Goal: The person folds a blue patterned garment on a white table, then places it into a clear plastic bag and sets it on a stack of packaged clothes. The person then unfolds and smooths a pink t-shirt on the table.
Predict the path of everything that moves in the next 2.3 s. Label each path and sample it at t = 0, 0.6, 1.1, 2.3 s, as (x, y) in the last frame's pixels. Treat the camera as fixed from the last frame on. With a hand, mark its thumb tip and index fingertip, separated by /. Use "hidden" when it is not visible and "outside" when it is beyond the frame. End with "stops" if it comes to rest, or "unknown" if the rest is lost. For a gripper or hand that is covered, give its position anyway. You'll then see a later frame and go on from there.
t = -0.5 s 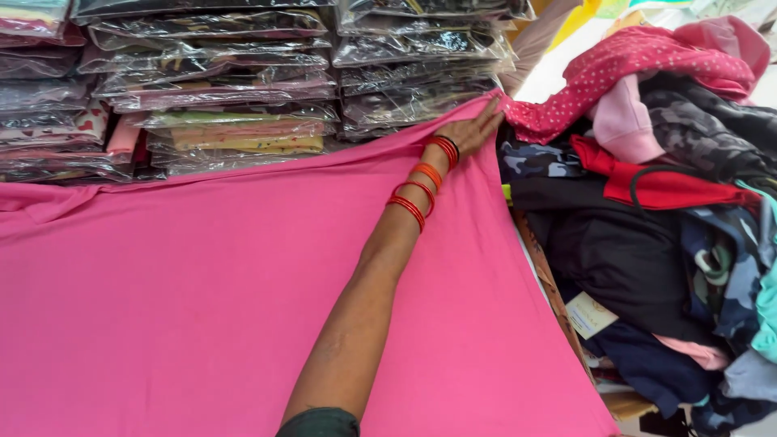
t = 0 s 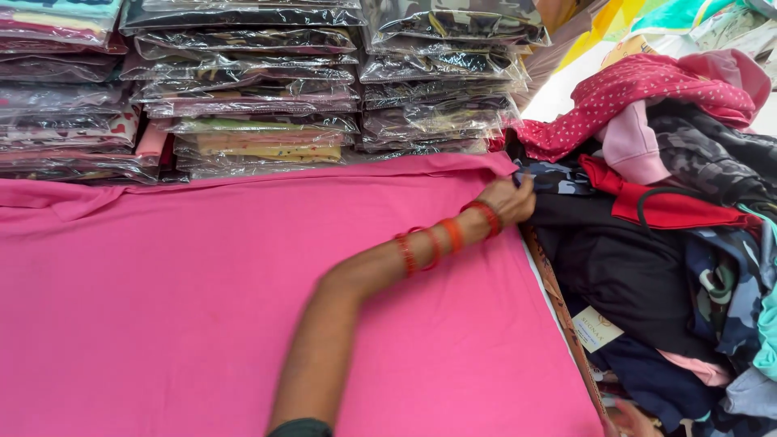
pink t-shirt: (249, 316) (284, 319) (289, 318) (276, 316)
left hand: (512, 194)/(513, 183) (294, 224)/(278, 187) (242, 202)/(227, 172) outside
right hand: (595, 395)/(606, 373) (443, 175)/(453, 154) (463, 165)/(477, 156) outside/(585, 419)

